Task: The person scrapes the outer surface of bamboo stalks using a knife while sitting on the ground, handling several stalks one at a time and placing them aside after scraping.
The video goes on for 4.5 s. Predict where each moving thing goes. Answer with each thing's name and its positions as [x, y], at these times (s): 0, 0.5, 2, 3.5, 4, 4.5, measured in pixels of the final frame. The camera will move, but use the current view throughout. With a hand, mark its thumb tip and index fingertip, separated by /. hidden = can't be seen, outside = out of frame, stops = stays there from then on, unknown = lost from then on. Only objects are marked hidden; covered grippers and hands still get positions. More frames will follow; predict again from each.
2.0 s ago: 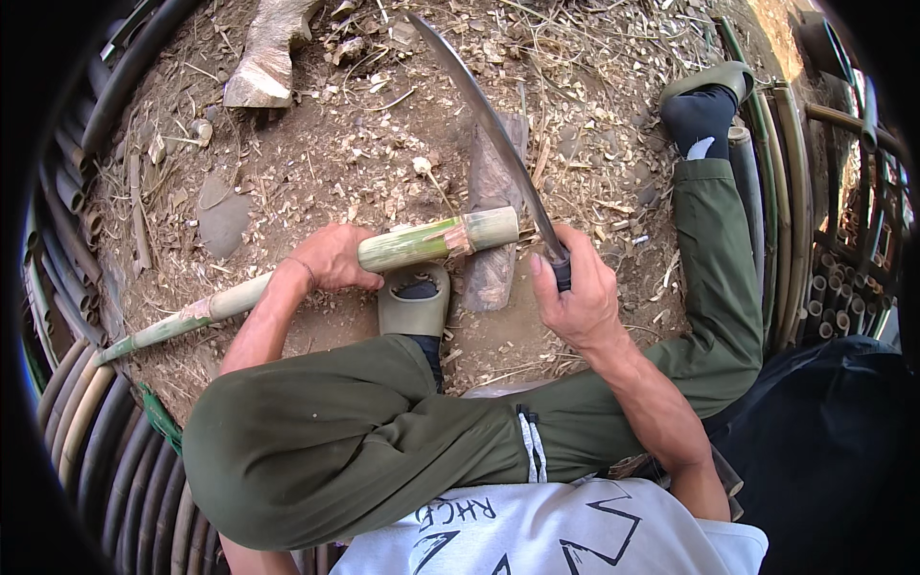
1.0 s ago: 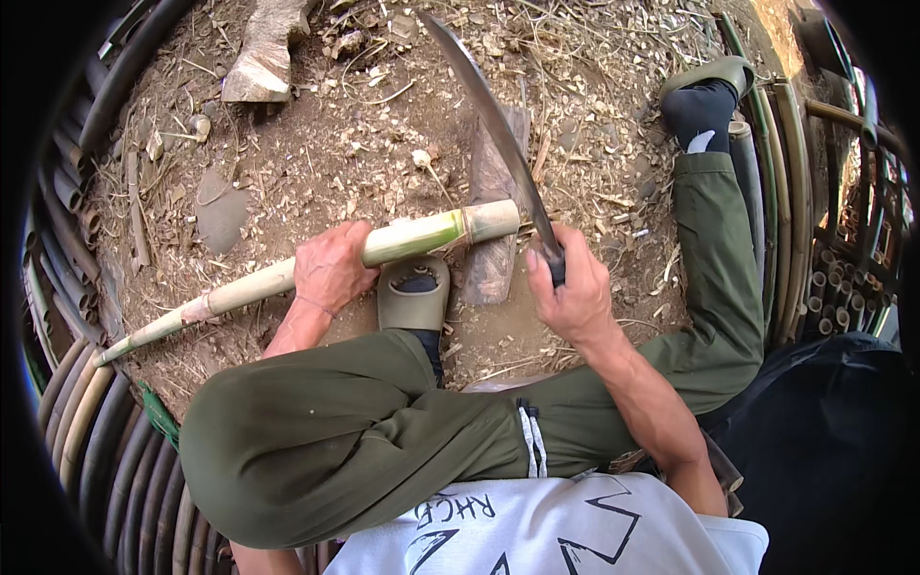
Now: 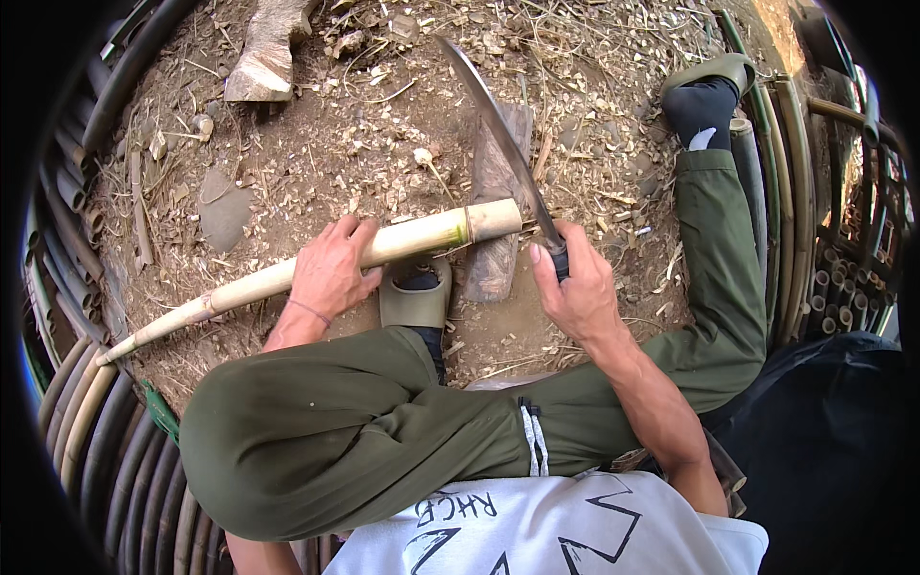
long pale bamboo stalk: [305, 269] [303, 273] [301, 273] [294, 269] [258, 244] [300, 245]
large knife with wooden handle: [523, 175] [517, 165] [518, 176] [532, 174] [593, 140] [695, 138]
left hand: [374, 266]/[371, 227] [365, 272]/[362, 241] [372, 272]/[361, 239] [285, 296]/[252, 266] [423, 182]/[358, 155] [384, 232]/[325, 216]
right hand: [536, 250]/[550, 232] [530, 261]/[549, 243] [538, 257]/[553, 242] [489, 241]/[527, 228] [566, 172]/[571, 184] [651, 205]/[671, 191]

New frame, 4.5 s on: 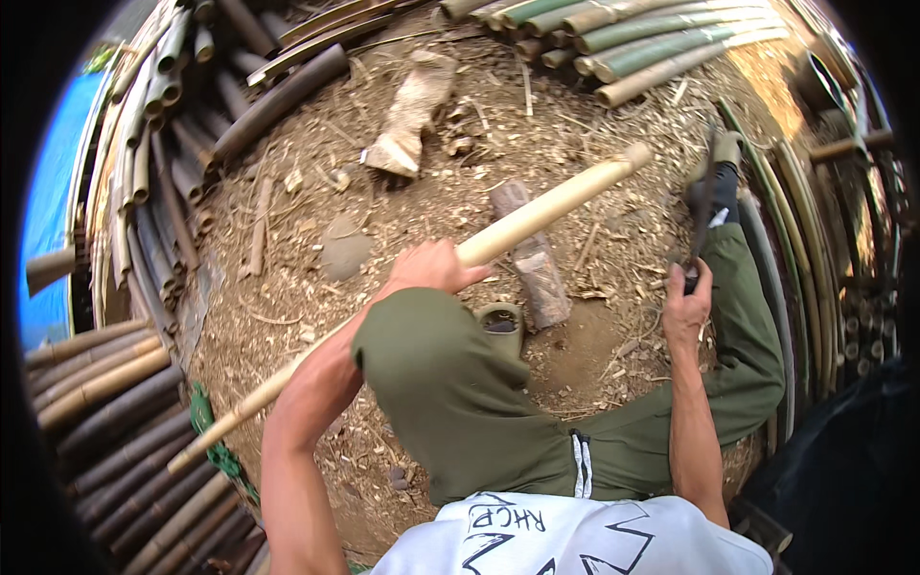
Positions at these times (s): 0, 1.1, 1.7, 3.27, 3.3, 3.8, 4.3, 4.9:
long pale bamboo stalk: [424, 276] [474, 299] [472, 297] [476, 295] [474, 296] [483, 294] [470, 296] [473, 297]
large knife with wooden handle: [703, 213] [556, 250] [542, 265] [621, 194] [623, 192] [568, 237] [539, 263] [552, 261]
left hand: [490, 276]/[444, 262] [458, 326]/[446, 309] [455, 327]/[444, 305] [452, 335]/[451, 324] [451, 336]/[450, 325] [461, 325]/[450, 300] [454, 329]/[442, 307] [450, 331]/[449, 311]
right hand: [676, 268]/[692, 258] [574, 278]/[600, 281] [579, 264]/[604, 272] [605, 244]/[623, 259] [614, 235]/[628, 255] [589, 264]/[614, 265] [569, 278]/[595, 275] [587, 261]/[611, 262]

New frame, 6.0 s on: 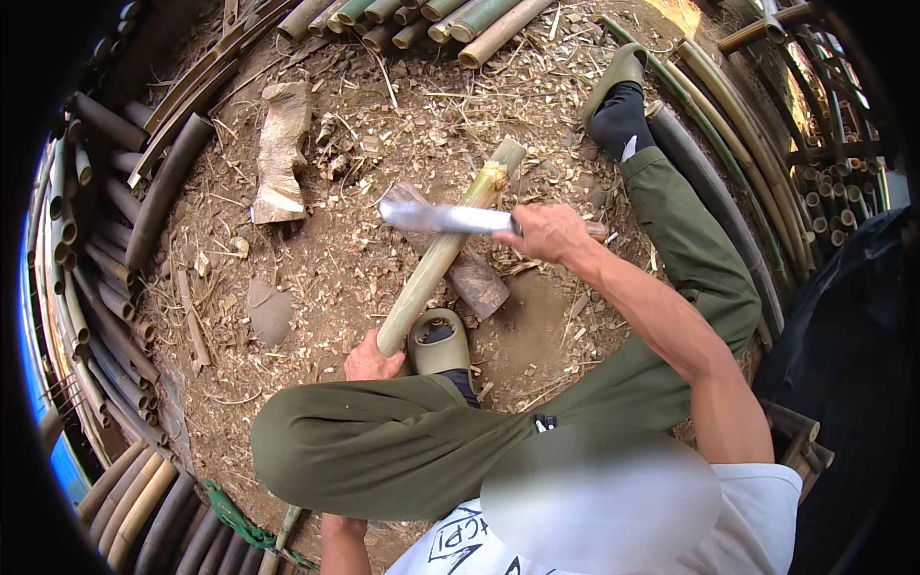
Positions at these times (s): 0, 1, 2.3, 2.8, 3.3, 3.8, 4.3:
long pale bamboo stalk: [405, 312] [398, 314] [414, 299] [415, 296] stops
large knife with wooden handle: [467, 220] [450, 263] [462, 217] [488, 205] [481, 187] [473, 192] [471, 178]
left hand: [399, 352]/[380, 335] [387, 355]/[369, 346] [409, 329]/[393, 318] [407, 334]/[391, 321] [409, 335]/[398, 322] [407, 338]/[405, 327] [399, 339]/[402, 339]
right hand: [496, 237]/[530, 229] [481, 252]/[514, 241] [490, 227]/[524, 215] [522, 214]/[553, 200] [512, 198]/[545, 198] [504, 202]/[532, 192] [501, 194]/[533, 189]

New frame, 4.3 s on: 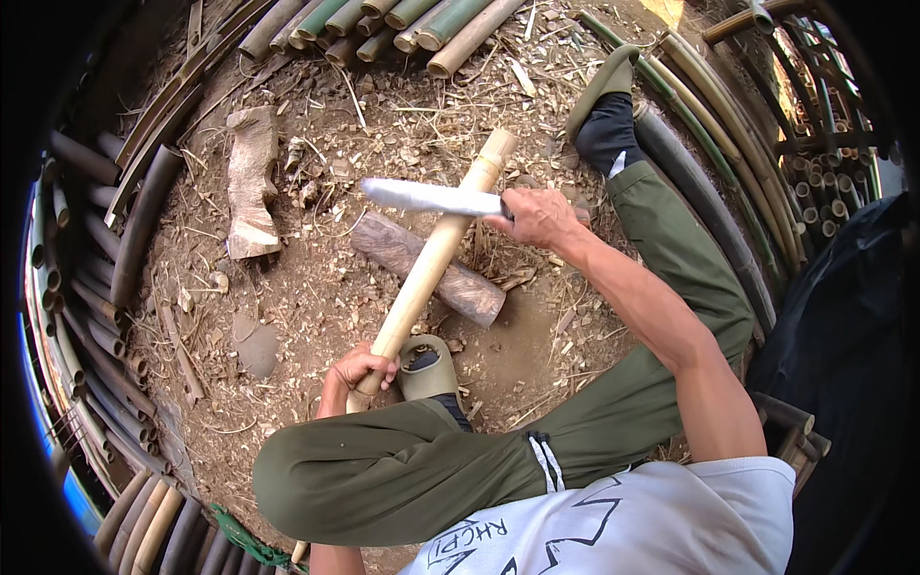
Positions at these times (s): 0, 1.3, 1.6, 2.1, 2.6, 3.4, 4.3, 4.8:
long pale bamboo stalk: [401, 315] [432, 264] [432, 258] [440, 253] [437, 252] [444, 243] [442, 247] [441, 252]
large knife with wooden handle: [453, 201] [433, 297] [433, 276] [429, 278] [441, 202] [492, 152] [422, 319] [457, 200]
left hand: [389, 365]/[392, 363] [397, 375]/[371, 354] [407, 360]/[378, 354] [407, 357]/[394, 352] [403, 361]/[375, 356] [405, 348]/[390, 357] [405, 362]/[378, 356] [408, 357]/[383, 353]
right hand: [485, 218]/[517, 208] [467, 281]/[489, 262] [464, 281]/[492, 255] [460, 289]/[483, 256] [462, 243]/[495, 239] [498, 192]/[525, 205] [442, 330]/[469, 300] [485, 229]/[516, 218]

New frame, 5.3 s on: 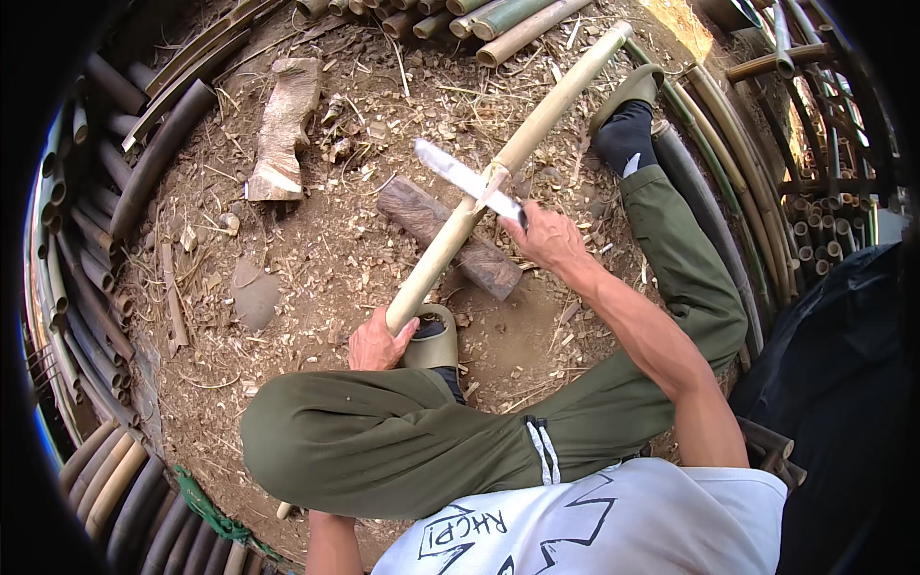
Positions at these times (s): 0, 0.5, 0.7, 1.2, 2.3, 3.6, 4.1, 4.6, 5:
long pale bamboo stalk: [460, 223] [446, 251] [444, 256] [443, 255] [443, 257] [436, 264] [448, 246] [461, 225] [461, 225]
large knife with wooden handle: [482, 188] [520, 181] [494, 195] [526, 184] [546, 170] [467, 226] [460, 217] [517, 134] [466, 217]
left hand: [415, 320]/[389, 312] [350, 428]/[332, 424] [344, 475]/[328, 474] [341, 485]/[328, 484] [336, 479]/[324, 477] [364, 371]/[359, 362] [397, 351]/[385, 335] [410, 329]/[388, 321] [408, 330]/[386, 322]
right hand: [503, 222]/[532, 222] [541, 205]/[538, 219] [503, 232]/[504, 246] [511, 226]/[507, 239] [539, 196]/[535, 213] [493, 245]/[497, 261] [504, 263]/[490, 227] [538, 184]/[536, 155] [517, 241]/[500, 218]

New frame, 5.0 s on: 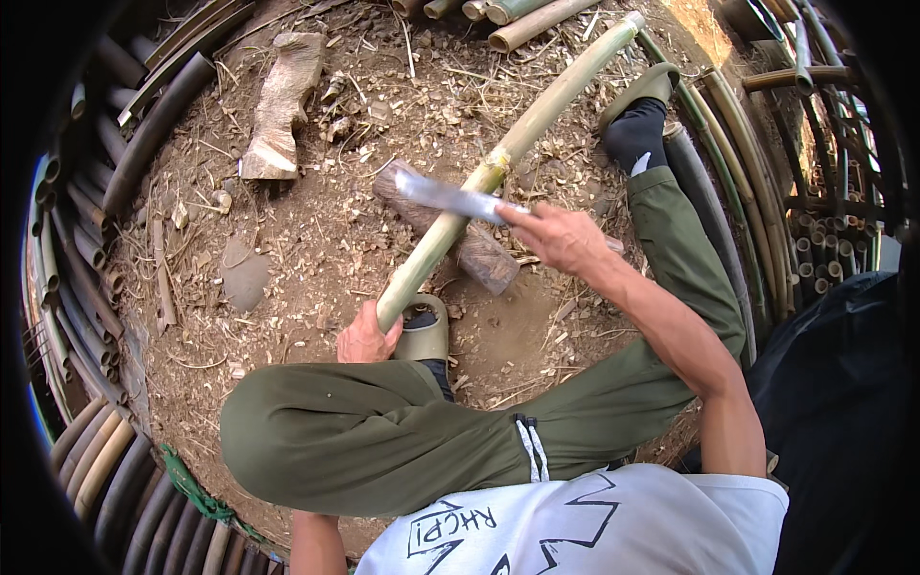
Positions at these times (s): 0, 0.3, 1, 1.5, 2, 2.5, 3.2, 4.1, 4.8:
long pale bamboo stalk: [461, 210] [463, 206] [478, 207] [464, 204] [456, 210] [462, 197] [476, 210] [483, 187] [483, 184]
large knife with wooden handle: [467, 203] [465, 225] [542, 134] [491, 163] [475, 191] [468, 197] [595, 147] [531, 128] [466, 226]
left hand: [399, 316]/[377, 306] [405, 319]/[381, 308] [406, 316]/[376, 301] [392, 312]/[370, 315] [381, 306]/[376, 324] [375, 305]/[373, 329] [369, 372]/[341, 355] [408, 316]/[394, 311] [414, 321]/[386, 304]
right hand: [520, 232]/[504, 206] [504, 242]/[486, 218] [550, 185]/[552, 161] [528, 197]/[521, 171] [523, 207]/[512, 181] [510, 221]/[493, 199] [595, 213]/[609, 176] [526, 181]/[549, 191] [506, 215]/[534, 213]

